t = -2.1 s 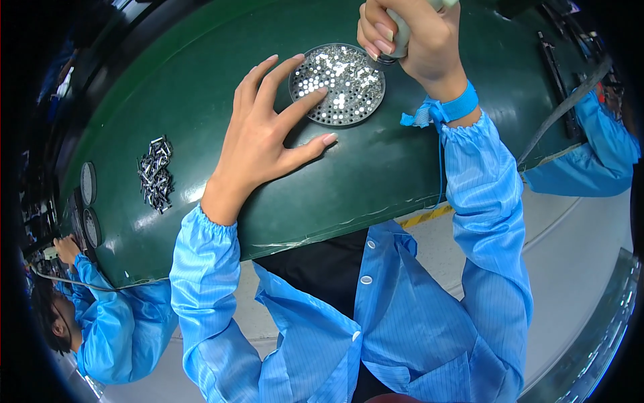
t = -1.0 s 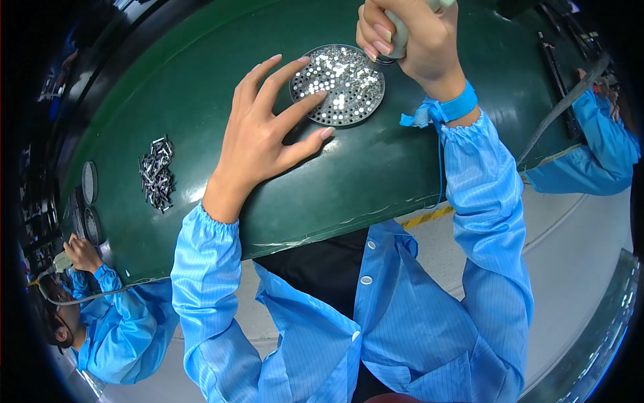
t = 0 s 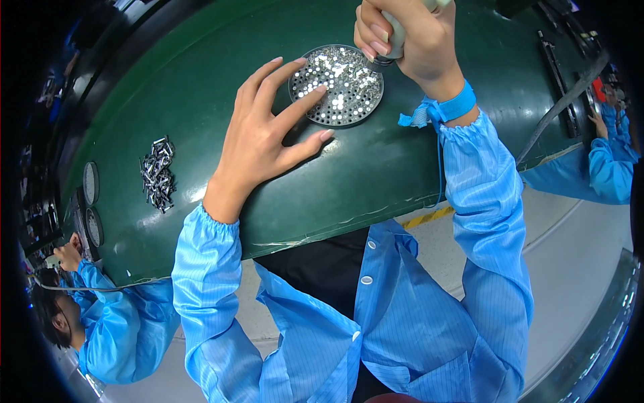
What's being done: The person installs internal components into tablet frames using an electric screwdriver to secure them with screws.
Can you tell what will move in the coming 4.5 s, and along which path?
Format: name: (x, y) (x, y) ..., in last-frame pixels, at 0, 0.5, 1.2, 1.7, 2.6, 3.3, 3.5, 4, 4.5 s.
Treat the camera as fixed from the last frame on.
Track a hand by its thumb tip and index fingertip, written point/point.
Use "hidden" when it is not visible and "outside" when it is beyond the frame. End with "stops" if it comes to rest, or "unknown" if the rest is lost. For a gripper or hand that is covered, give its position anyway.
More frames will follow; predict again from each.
pale green electric screwdriver: (413, 15) (417, 10) outside outside outside (429, 1) (427, 2) (425, 4) outside
round perforated screw tray: (336, 86) (338, 84) (397, 75) (395, 78) (396, 83) (402, 77) stops
left hand: (322, 134)/(324, 98) (329, 131)/(311, 58) (380, 118)/(363, 54) (378, 120)/(372, 96) (375, 117)/(380, 96) (377, 117)/(373, 95) unknown

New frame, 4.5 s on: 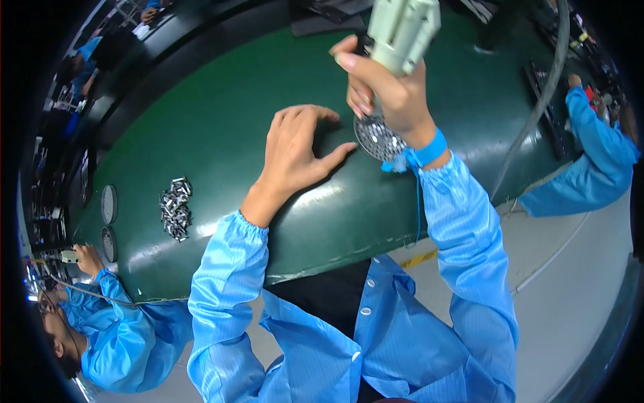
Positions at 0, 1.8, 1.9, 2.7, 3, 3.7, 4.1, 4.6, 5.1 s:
pale green electric screwdriver: (397, 45) (400, 65) (401, 65) (396, 65) (360, 58) (415, 41) (420, 48) (413, 50) (412, 49)
black tablet frame with silver panel: (328, 14) (291, 10) (291, 10) (286, 22) (259, 28) (244, 128) (290, 206) stops
left hand: (345, 144)/(331, 116) (265, 17)/(256, 30) (263, 18)/(250, 30) (278, 21)/(237, 32) (281, 19)/(249, 30) (220, 125)/(190, 111) (256, 213)/(241, 197) (189, 240)/(185, 239) (160, 217)/(156, 208)
right hand: (344, 59)/(337, 54) (350, 74)/(348, 62) (350, 75)/(348, 62) (348, 74)/(344, 62) (336, 63)/(338, 52) (367, 52)/(359, 44) (376, 54)/(359, 47) stops

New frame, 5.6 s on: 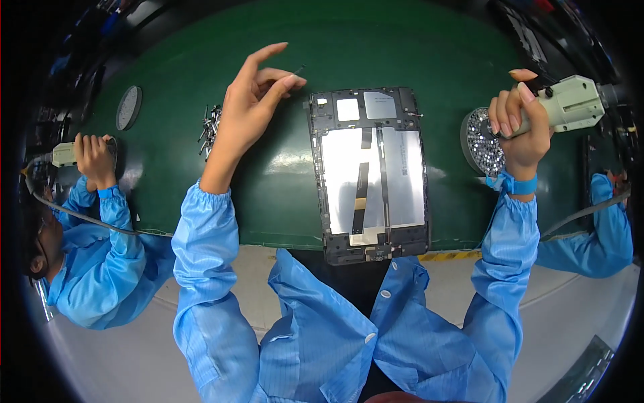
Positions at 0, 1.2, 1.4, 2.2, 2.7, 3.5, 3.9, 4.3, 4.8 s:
pale green electric screwdriver: (562, 107) (559, 104) (558, 103) (427, 63) (418, 68) (411, 69) (413, 65) (392, 83) (511, 69)
black tablet frame with silver panel: (369, 173) (370, 175) (380, 182) (398, 215) (389, 216) (384, 218) (390, 217) (401, 220) (381, 125)
small black and silver component: (298, 72) (319, 91) (333, 95) (368, 131) (362, 131) (359, 133) (363, 132) hidden hidden
left hand: (293, 75)/(296, 63) (313, 97)/(310, 90) (329, 98)/(325, 96) (359, 131)/(362, 127) (355, 130)/(362, 122) (355, 133)/(359, 129) (358, 129)/(360, 126) (394, 305)/(400, 261) (355, 204)/(344, 149)
right hand: (527, 90)/(510, 67) (527, 89)/(506, 64) (527, 89)/(506, 64) (385, 62)/(347, 61) (376, 57)/(349, 63) (365, 58)/(361, 83) (350, 55)/(354, 72) (331, 66)/(350, 94) (471, 40)/(463, 32)

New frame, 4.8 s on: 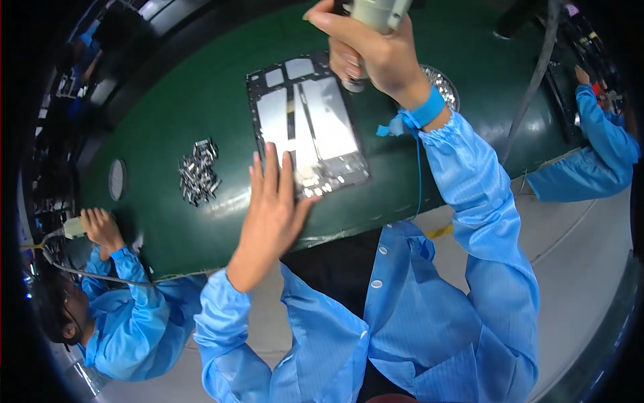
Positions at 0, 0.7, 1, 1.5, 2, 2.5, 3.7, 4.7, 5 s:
pale green electric screwdriver: (374, 18) (491, 36) (473, 40) (464, 42) (460, 40) (453, 40) (420, 24) (466, 32) (469, 33)
black tablet frame with silver panel: (306, 123) (241, 11) (182, 63) stops
black tablet frame with silver panel: hidden outside outside outside outside outside outside (331, 162) (331, 162)
left hand: (317, 199)/(287, 155) (234, 41)/(227, 30) (287, 85)/(284, 71) (291, 100)/(289, 96) unknown
right hand: (320, 18)/(315, 14) (453, 29)/(441, 23) (429, 40)/(422, 41) (420, 44)/(406, 45) (417, 42)/(405, 43) (406, 45)/(393, 44) (395, 30)/(391, 31) (431, 29)/(411, 22) (435, 30)/(415, 22)

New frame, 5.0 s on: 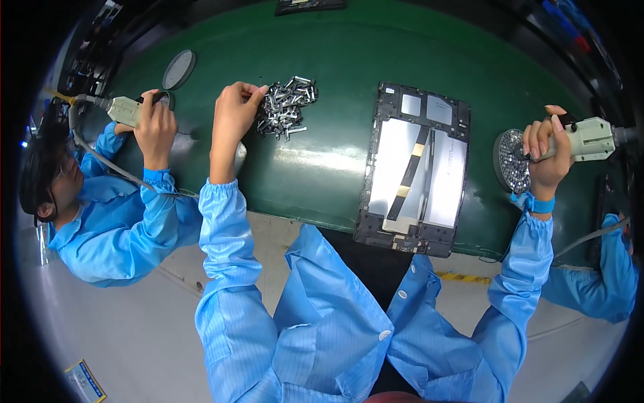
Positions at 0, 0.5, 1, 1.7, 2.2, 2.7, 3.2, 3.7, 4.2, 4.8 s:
pale green electric screwdriver: (579, 140) (580, 139) (581, 145) (582, 146) (474, 73) (451, 77) (449, 76) (448, 71) (448, 71) (460, 72)
black tablet frame with silver panel: (414, 169) (414, 169) (414, 169) (414, 176) (426, 213) (418, 212) (413, 212) (411, 212) (412, 213) (426, 208)
small black and silver component: (266, 89) (365, 70) (390, 84) (390, 90) (405, 128) (404, 129) (404, 130) (404, 129) (401, 129) hidden
left hand: (266, 87)/(254, 92) (354, 74)/(352, 67) (382, 83)/(380, 79) (385, 88)/(385, 88) (400, 127)/(400, 130) (400, 128)/(401, 129) (399, 127)/(401, 129) (395, 129)/(401, 129) (395, 128)/(397, 131) (398, 287)/(398, 242)
right hand: (558, 121)/(546, 103) (554, 119)/(544, 104) (557, 124)/(543, 103) (558, 122)/(543, 104) (428, 62)/(398, 63) (414, 70)/(398, 67) (424, 65)/(387, 63) (402, 63)/(399, 80) (396, 62)/(395, 75) (405, 57)/(407, 35)

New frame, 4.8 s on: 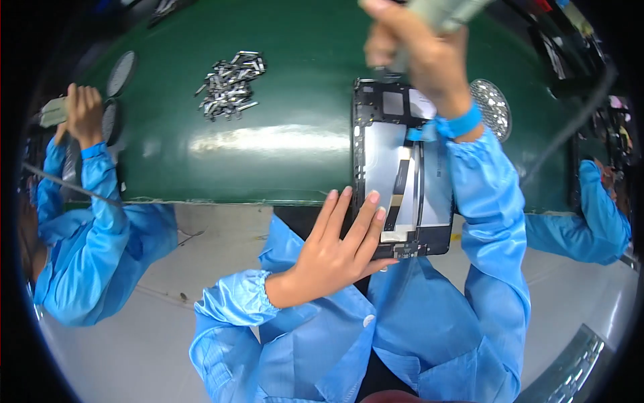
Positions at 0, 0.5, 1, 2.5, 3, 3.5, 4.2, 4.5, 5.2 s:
pale green electric screwdriver: (433, 15) (550, 53) (551, 87) (524, 86) (524, 81) (545, 82) (503, 39) (437, 18) (512, 32)
black tablet frame with silver panel: (402, 169) outside outside outside stops
left hand: (386, 260)/(379, 209) (357, 29)/(342, 1) outside (369, 64)/(368, 59) (371, 64)/(370, 58) (380, 67)/(375, 63) (369, 73)/(388, 58) (334, 56)/(358, 39) (355, 57)/(377, 46)
right hand: outside (512, 31)/(502, 17) (521, 69)/(514, 62) (497, 70)/(493, 72) (497, 69)/(488, 62) (515, 66)/(507, 64) (469, 31)/(464, 34) (404, 26)/(401, 32) (475, 21)/(472, 25)

